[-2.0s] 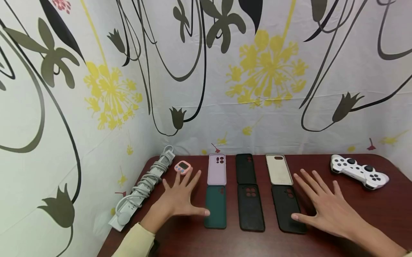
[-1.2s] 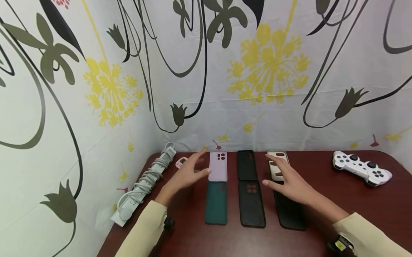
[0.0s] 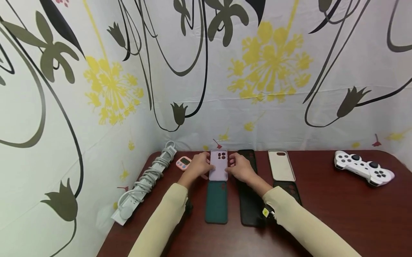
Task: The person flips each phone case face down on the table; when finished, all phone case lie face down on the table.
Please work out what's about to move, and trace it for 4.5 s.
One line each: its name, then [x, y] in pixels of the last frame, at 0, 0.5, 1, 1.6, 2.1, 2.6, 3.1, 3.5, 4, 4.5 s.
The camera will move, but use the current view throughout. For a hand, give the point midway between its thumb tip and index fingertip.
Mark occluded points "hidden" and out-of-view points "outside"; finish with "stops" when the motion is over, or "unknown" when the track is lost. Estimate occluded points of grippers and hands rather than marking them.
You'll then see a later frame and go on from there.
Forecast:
left hand: [216, 161] [216, 164] [214, 161] [214, 158] [214, 156] [221, 154] [228, 155] [225, 157] stops
right hand: [232, 163] [231, 165] [230, 166] [229, 165] [224, 161] [226, 156] [226, 156] [229, 153] [230, 153] [233, 154]

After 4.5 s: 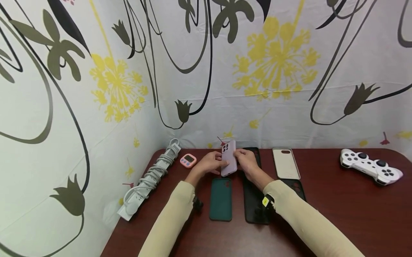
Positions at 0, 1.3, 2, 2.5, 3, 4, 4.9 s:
left hand: [229, 158] [220, 159] [219, 160] [219, 160] [218, 159] [243, 153] [246, 160]
right hand: [237, 152] [234, 157] [233, 164] [233, 163] [233, 163] [259, 154] [264, 161]

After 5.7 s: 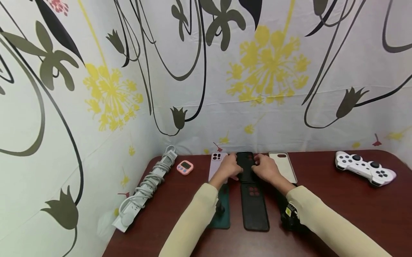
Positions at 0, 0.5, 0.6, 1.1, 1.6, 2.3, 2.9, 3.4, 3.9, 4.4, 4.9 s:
black phone case: [246, 166] [241, 165] [240, 165] [237, 164] [239, 163] [245, 162] [250, 163] [251, 162] [250, 163] [247, 164] [247, 165]
left hand: [244, 162] [239, 159] [237, 159] [235, 157] [240, 157] [249, 156] [249, 162] [250, 163] [248, 162] [244, 161] [244, 162]
right hand: [257, 164] [252, 162] [251, 162] [247, 163] [248, 160] [251, 155] [256, 155] [260, 154] [260, 155] [258, 159] [258, 159]

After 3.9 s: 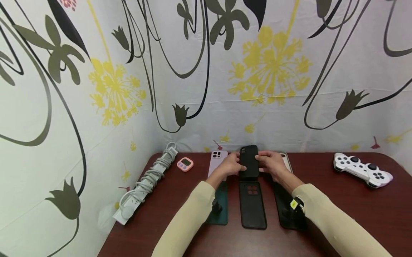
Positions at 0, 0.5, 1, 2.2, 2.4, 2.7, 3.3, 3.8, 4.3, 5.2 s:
left hand: [247, 160] [244, 160] [244, 161] [243, 165] [244, 162] [244, 160] [266, 154] [273, 159] [278, 172] [275, 167]
right hand: [260, 154] [257, 158] [257, 158] [255, 161] [255, 160] [260, 156] [283, 152] [293, 156] [292, 159] [290, 159]

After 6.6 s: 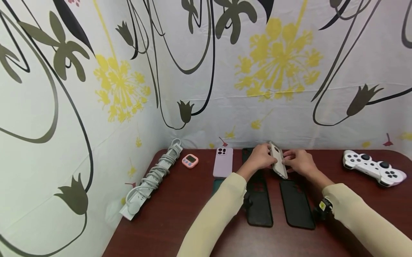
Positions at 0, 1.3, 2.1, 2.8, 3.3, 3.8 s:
off-white phone case: [277, 160] [285, 159] [287, 159] [288, 158] [287, 159] [286, 161]
left hand: [279, 153] [292, 151] [294, 161] [289, 164] unknown
right hand: [286, 159] [290, 146] [292, 147] [294, 147] [297, 151] [297, 155]

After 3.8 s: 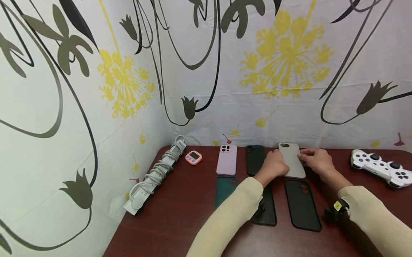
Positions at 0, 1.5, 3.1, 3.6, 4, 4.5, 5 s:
black phone case: [303, 205] [303, 205] [305, 206] [305, 206] [312, 205] [315, 204] [309, 201]
right hand: [302, 154] [303, 157] [315, 196] [317, 194] [324, 192] [325, 189] [319, 182]

